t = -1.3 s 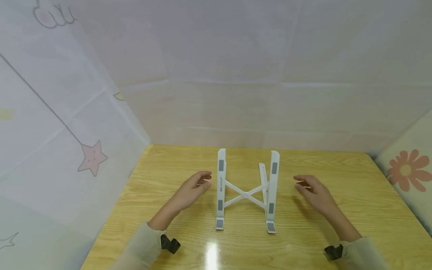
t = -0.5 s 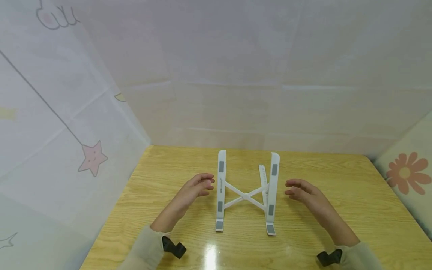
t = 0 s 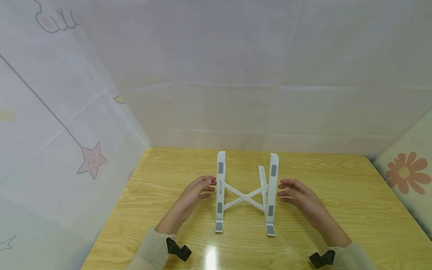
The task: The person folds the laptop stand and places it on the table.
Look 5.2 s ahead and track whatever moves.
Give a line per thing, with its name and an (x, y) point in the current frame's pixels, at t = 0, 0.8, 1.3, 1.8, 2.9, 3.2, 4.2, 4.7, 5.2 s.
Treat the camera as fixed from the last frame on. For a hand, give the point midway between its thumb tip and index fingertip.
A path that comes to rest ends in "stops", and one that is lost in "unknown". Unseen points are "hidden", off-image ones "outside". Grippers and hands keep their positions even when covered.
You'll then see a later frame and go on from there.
left hand: (208, 179) (213, 183) (214, 184) (215, 184) (215, 184) (215, 183) (217, 183) (219, 184) (221, 185)
right hand: (277, 185) (269, 186) (268, 187) (268, 187) (268, 185) (268, 186) (265, 186) (262, 187) (260, 187)

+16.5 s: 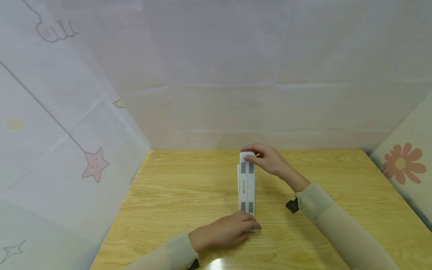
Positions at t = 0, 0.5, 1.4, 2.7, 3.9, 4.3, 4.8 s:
left hand: (250, 232) (249, 230) (247, 232) (244, 234) (237, 234) (235, 233) (233, 232)
right hand: (238, 154) (236, 154) (237, 154) (242, 154) (247, 156) (250, 156) (253, 158)

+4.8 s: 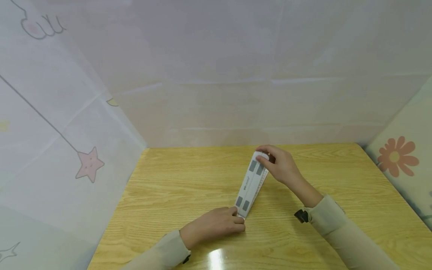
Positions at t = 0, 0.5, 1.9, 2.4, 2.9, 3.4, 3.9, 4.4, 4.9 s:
left hand: (232, 229) (229, 226) (220, 216) (220, 215) (222, 213) (222, 214) (221, 208) (220, 206) (221, 205)
right hand: (251, 154) (252, 155) (260, 160) (262, 160) (260, 160) (260, 160) (262, 163) stops

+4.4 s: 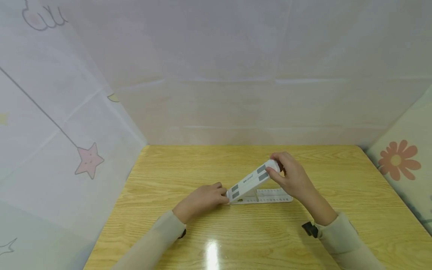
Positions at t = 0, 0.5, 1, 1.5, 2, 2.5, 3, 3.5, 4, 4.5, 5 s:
right hand: (264, 165) (264, 166) (264, 167) (266, 168) (269, 170) (276, 175) (279, 179) (279, 188) (278, 196) stops

